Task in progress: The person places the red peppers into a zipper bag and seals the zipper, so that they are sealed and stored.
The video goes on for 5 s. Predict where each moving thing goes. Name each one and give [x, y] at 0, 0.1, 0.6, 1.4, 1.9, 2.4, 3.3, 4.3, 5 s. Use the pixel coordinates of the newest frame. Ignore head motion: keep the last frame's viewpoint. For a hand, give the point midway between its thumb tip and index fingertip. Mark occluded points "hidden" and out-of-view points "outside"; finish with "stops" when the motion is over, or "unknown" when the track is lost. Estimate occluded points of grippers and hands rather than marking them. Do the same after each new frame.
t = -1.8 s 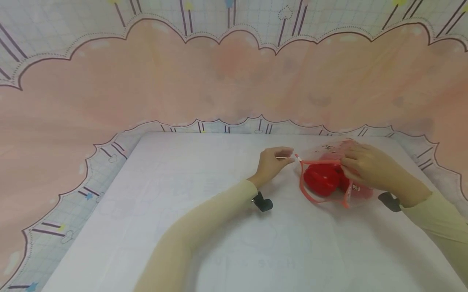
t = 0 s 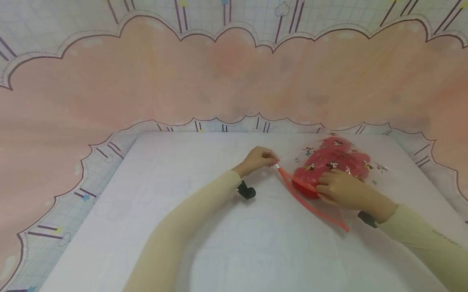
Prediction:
clear printed zipper bag of red peppers: [329, 172] [328, 172] [325, 171] [323, 170] [321, 169] [317, 167] [318, 165] stops
left hand: [273, 161] [271, 162] [268, 171] [269, 176] [269, 182] [270, 186] [279, 167] stops
right hand: [313, 197] [312, 198] [315, 198] [313, 204] [313, 202] [313, 202] [312, 187] [307, 173] [293, 179]

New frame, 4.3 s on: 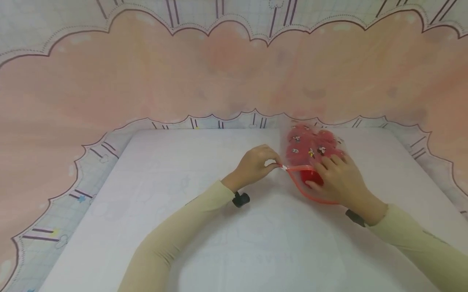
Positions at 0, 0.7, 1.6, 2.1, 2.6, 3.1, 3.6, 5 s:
left hand: [276, 165] [274, 162] [272, 165] [271, 166] [270, 168] [269, 168] [269, 170] [260, 160]
right hand: [304, 169] [290, 175] [291, 171] [276, 169] [275, 171] [278, 174] [276, 175] [289, 176]

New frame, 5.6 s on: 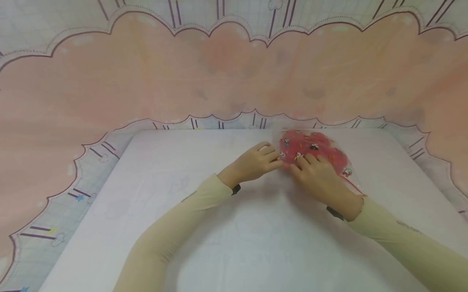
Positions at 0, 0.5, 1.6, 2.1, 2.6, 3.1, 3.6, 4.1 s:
clear printed zipper bag of red peppers: [313, 152] [310, 149] [298, 144] [295, 145] [292, 146] [276, 150] [259, 150] [257, 151]
left hand: [274, 160] [272, 148] [249, 140] [244, 140] [239, 142] [225, 164] [215, 176] [215, 183]
right hand: [291, 167] [296, 156] [315, 161] [322, 166] [326, 171] [319, 171] [298, 173] [293, 183]

